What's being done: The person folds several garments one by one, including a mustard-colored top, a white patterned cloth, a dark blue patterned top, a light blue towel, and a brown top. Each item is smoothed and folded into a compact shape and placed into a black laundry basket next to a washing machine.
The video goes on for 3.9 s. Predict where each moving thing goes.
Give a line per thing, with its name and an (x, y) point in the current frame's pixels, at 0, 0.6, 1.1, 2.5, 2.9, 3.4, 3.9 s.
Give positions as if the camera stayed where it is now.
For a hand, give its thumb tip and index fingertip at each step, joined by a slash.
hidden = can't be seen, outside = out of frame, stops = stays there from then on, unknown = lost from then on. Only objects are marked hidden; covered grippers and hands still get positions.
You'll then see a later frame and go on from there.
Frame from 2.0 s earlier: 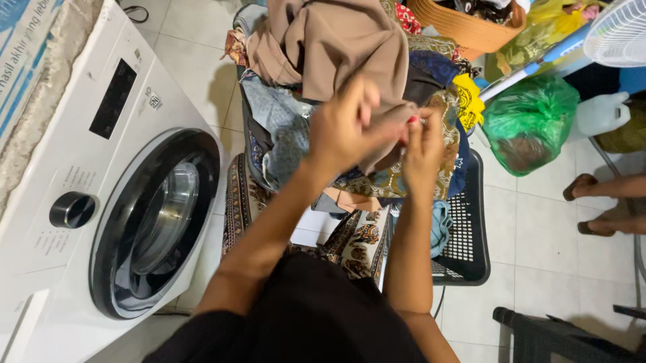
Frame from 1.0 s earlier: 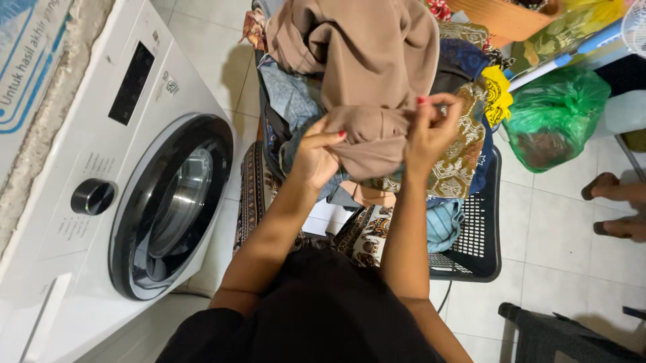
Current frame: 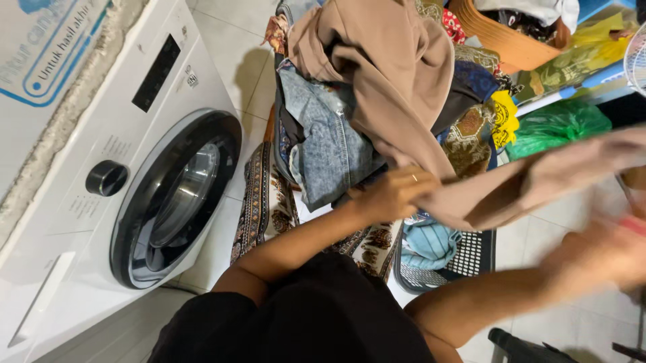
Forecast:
light brown garment: (404, 106) (438, 123) (399, 125) (372, 125) (435, 106) (369, 120) (366, 121)
left hand: (413, 200)/(435, 186) (350, 62)/(336, 51) (360, 67)/(391, 55) (342, 87)/(362, 85) (341, 77)/(334, 47) (339, 53)/(338, 38) (332, 109)/(325, 88)
right hand: (567, 201)/outside (513, 138)/(519, 118) (404, 139)/(422, 104) (370, 144)/(386, 141) (521, 53)/(553, 21) (347, 156)/(383, 80) (412, 78)/(414, 89)

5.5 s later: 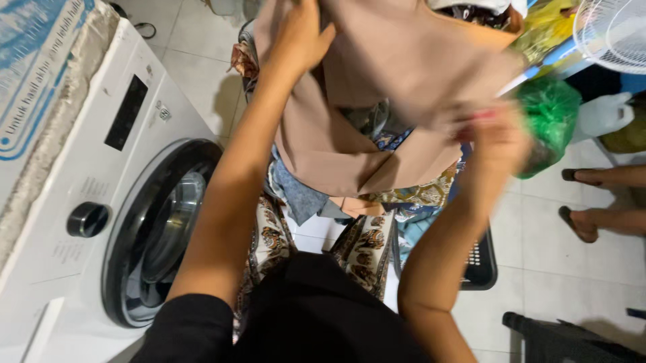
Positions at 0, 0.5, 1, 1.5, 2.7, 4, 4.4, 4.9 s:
light brown garment: (378, 86) (351, 92) (349, 93) (340, 108) (416, 90) (339, 99) (336, 105) (333, 98)
right hand: (485, 126)/(488, 124) (366, 128)/(376, 119) (396, 127)/(401, 133) (395, 133)/(400, 133) (594, 186)/(596, 167) (407, 128)/(404, 133) (408, 121)/(405, 133) (410, 145)/(415, 142)

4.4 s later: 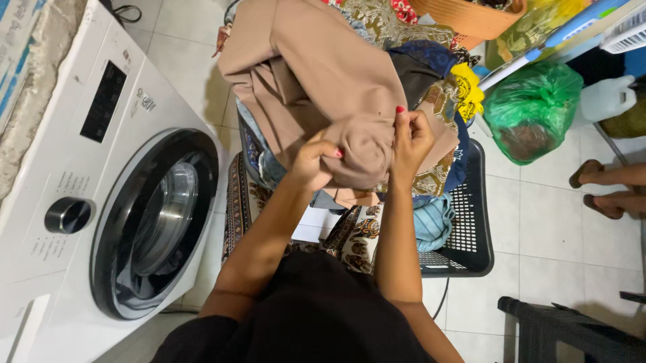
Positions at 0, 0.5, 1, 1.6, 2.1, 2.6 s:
light brown garment: (328, 91) (324, 84) (326, 91) (322, 85) (358, 107) (324, 94)
left hand: (333, 151)/(353, 123) (373, 173)/(367, 117) (346, 105)/(339, 86) (351, 132)/(352, 116) (322, 111)/(332, 77) (333, 124)/(344, 115)
right hand: (403, 107)/(400, 120) (405, 133)/(410, 130) (394, 144)/(408, 146) (370, 144)/(384, 121) (533, 170)/(526, 149) (383, 138)/(382, 141)

